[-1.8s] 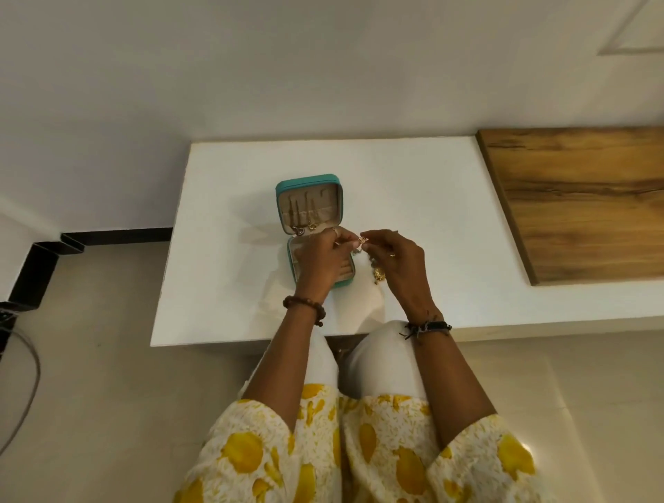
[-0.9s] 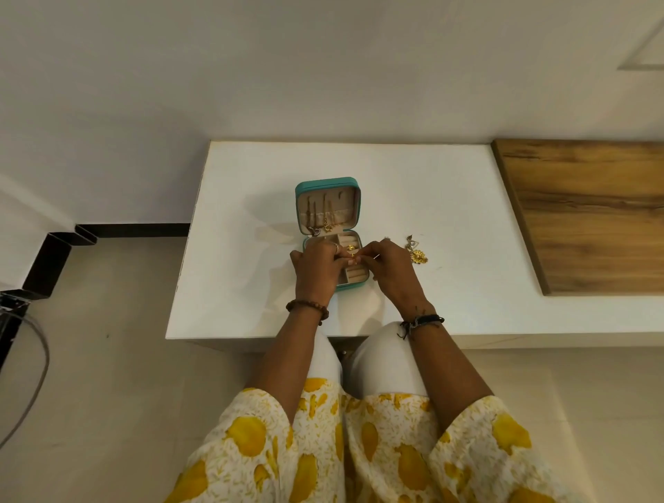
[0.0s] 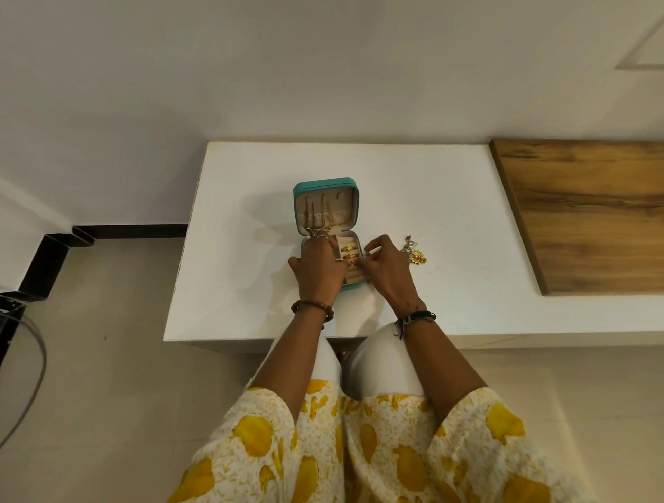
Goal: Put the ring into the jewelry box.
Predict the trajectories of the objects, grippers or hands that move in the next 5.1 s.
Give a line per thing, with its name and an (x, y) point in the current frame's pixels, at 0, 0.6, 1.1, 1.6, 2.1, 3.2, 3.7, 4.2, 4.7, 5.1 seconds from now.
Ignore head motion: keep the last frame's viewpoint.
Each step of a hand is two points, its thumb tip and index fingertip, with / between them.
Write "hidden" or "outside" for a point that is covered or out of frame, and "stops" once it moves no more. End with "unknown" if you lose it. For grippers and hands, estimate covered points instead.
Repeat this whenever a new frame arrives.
gold ring: hidden hidden hidden hidden hidden (402, 247) (404, 247) (400, 248) (408, 247) (425, 248)
left hand: (345, 255)/(332, 241) (378, 248)/(377, 247) (383, 260)/(378, 250) (380, 249)/(377, 245) (360, 245)/(364, 243) (379, 250)/(383, 235) (374, 245)/(387, 230) (397, 249)/(392, 247) (395, 248)/(396, 245) (389, 253)/(401, 244)
right hand: (355, 255)/(365, 249) (425, 257)/(418, 253) (420, 264)/(423, 250) (398, 245)/(390, 244) (396, 254)/(393, 254) (406, 250)/(406, 250) (412, 251)/(409, 250) (409, 248)/(407, 245) (417, 247)/(416, 245) (426, 251)/(427, 238)

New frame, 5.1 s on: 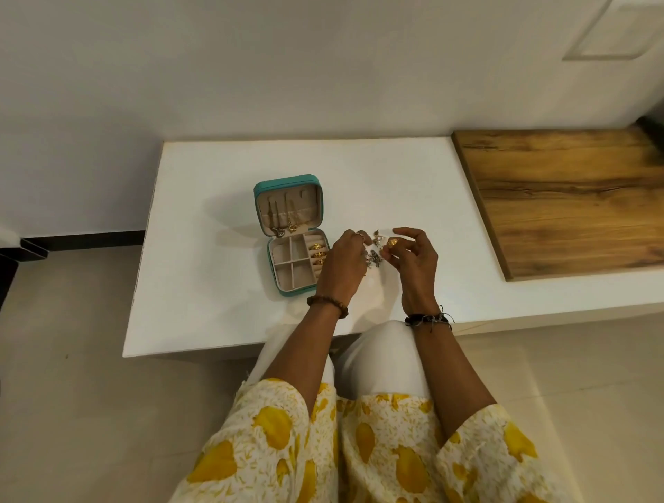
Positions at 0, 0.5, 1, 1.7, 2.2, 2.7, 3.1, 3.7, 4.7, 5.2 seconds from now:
gold ring: (392, 243) (365, 243) (328, 243) (322, 262) stops
left hand: (357, 250)/(369, 240) (353, 251)/(357, 239) (321, 241)/(321, 237) (317, 255)/(313, 251) (314, 258)/(309, 259) (315, 255)/(310, 256) (312, 255)/(309, 252) (302, 250)/(301, 251) (317, 269)/(302, 243) (280, 257)/(275, 239)
right hand: (393, 245)/(393, 232) (366, 247)/(368, 243) (330, 244)/(329, 243) (330, 259)/(330, 260) (330, 260)/(330, 259) (325, 262)/(334, 254) (329, 261)/(333, 254) (335, 252)/(337, 250) (332, 259)/(327, 252) (339, 256)/(330, 254)

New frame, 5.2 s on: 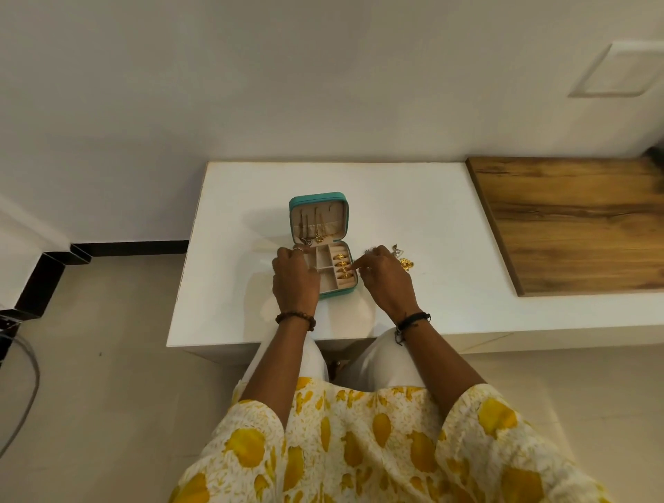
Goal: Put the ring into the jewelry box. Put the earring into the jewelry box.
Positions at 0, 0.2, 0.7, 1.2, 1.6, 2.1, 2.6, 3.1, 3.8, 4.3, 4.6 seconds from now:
silver dangling earring: (371, 251) (371, 251) (371, 251) (371, 251) (370, 252) (387, 236) (384, 228) (375, 231) (380, 232) (372, 233) (379, 237)
left hand: (308, 264)/(304, 248) (293, 268)/(288, 262) (302, 275)/(304, 270) (358, 247)/(358, 249) (356, 245)/(356, 246) (364, 231)/(365, 225) (380, 242)/(383, 227) (373, 237)/(378, 231) (373, 234)/(379, 234) (363, 224)/(365, 219) (371, 229)/(373, 223)
right hand: (361, 265)/(353, 263) (364, 265)/(364, 260) (366, 272)/(363, 274) (391, 248)/(387, 247) (377, 245)/(374, 249) (391, 229)/(396, 222) (393, 225)/(394, 217) (395, 231)/(389, 227) (387, 233)/(383, 231) (385, 226)/(375, 229) (384, 228)/(373, 228)

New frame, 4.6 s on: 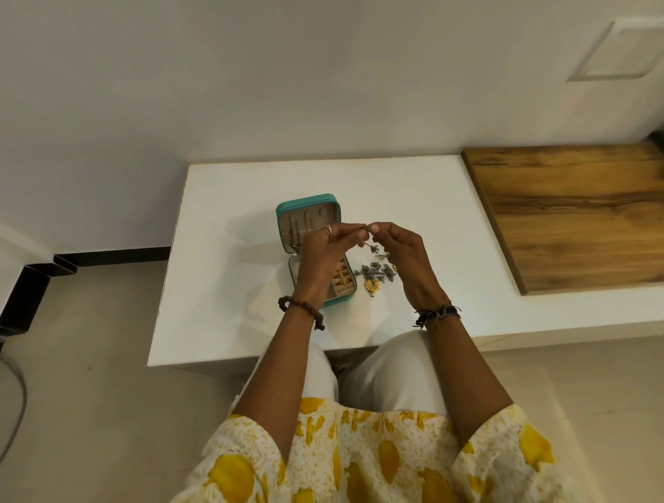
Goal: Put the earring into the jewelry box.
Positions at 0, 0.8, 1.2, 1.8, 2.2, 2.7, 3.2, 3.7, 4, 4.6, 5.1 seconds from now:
silver dangling earring: (370, 241) (355, 241) (357, 244) (355, 245) (353, 244) (358, 241) (351, 234) (343, 235) (337, 234) (306, 237) (292, 247)
silver dangling earring: (366, 271) (366, 271) (366, 271) (370, 251) (371, 249) (379, 244) (366, 227) (350, 229) (343, 228) (324, 234) (302, 246)
left hand: (362, 232)/(364, 225) (354, 225)/(359, 218) (357, 229)/(361, 223) (355, 229)/(360, 224) (352, 228)/(355, 224) (358, 227)/(361, 223) (351, 218)/(354, 213) (347, 227)/(343, 217) (341, 224)/(338, 217) (302, 230)/(305, 222) (289, 240)/(292, 230)
right hand: (375, 230)/(364, 230) (389, 270)/(380, 270) (385, 255)/(381, 254) (380, 242)/(379, 244) (379, 239)/(387, 235) (387, 233)/(394, 224) (371, 221)/(377, 211) (353, 223)/(347, 215) (354, 223)/(345, 217) (337, 226)/(329, 224) (311, 239)/(309, 240)

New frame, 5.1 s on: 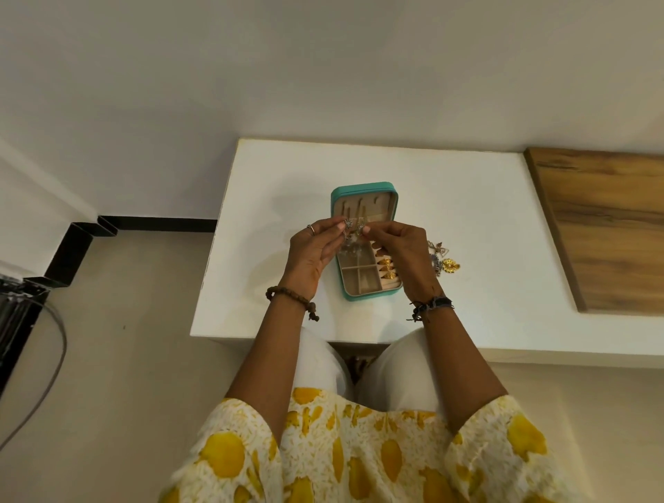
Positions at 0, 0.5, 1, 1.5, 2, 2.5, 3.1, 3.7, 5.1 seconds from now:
silver dangling earring: (348, 234) (346, 244) (349, 247) (349, 251) stops
silver dangling earring: (359, 234) (353, 244) (352, 248) (353, 251) (354, 251) (358, 256) stops
ornate gold earring: (419, 283) (419, 283) (419, 283) (419, 283) (419, 283) (419, 283) (416, 286) (425, 253) (430, 229)
left hand: (343, 226)/(345, 216) (339, 243)/(341, 236) (340, 241)/(342, 240) (343, 246)/(341, 250) (345, 252)/(330, 249) (409, 253)/(407, 256) (412, 264)/(410, 264) (415, 237)/(408, 251) (426, 233)/(432, 224)
right hand: (365, 228)/(362, 229) (358, 237)/(357, 239) (357, 243)/(356, 247) (363, 245)/(360, 253) (363, 239)/(362, 243) (420, 249)/(416, 252) (414, 283)/(417, 282) (429, 252)/(430, 248) (468, 266)/(456, 258)

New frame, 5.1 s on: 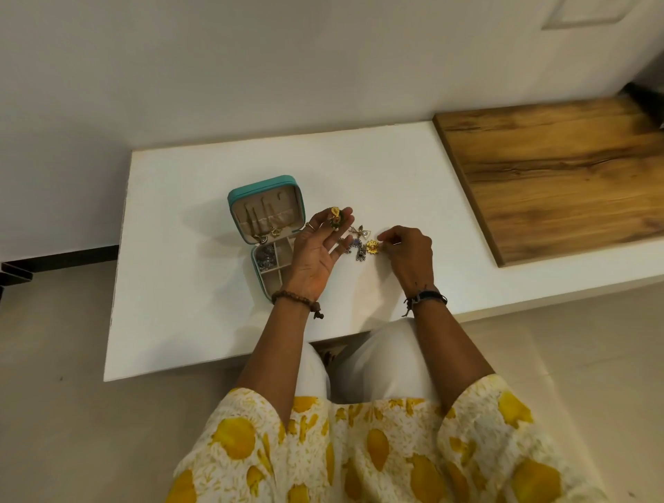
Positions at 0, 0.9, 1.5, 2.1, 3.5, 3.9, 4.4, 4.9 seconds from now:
ornate gold earring: (335, 217) (332, 223) (321, 220) (280, 235) (286, 274) (287, 276) (290, 284) (291, 289)
ornate gold earring: (372, 247) (353, 230) (340, 226) (293, 236) (296, 274) (296, 277) (297, 275) (295, 280)
left hand: (337, 221)/(338, 212) (332, 223)/(334, 217) (322, 222)/(323, 213) (275, 237)/(276, 230) (286, 269)/(288, 262) (284, 268)/(288, 262) (284, 262)/(285, 250) (275, 270)/(276, 267)
right hand: (389, 245)/(378, 239) (361, 227)/(363, 218) (345, 219)/(352, 211) (297, 230)/(307, 219) (297, 273)/(299, 258) (296, 276)/(301, 260) (297, 267)/(301, 249) (294, 274)/(298, 258)

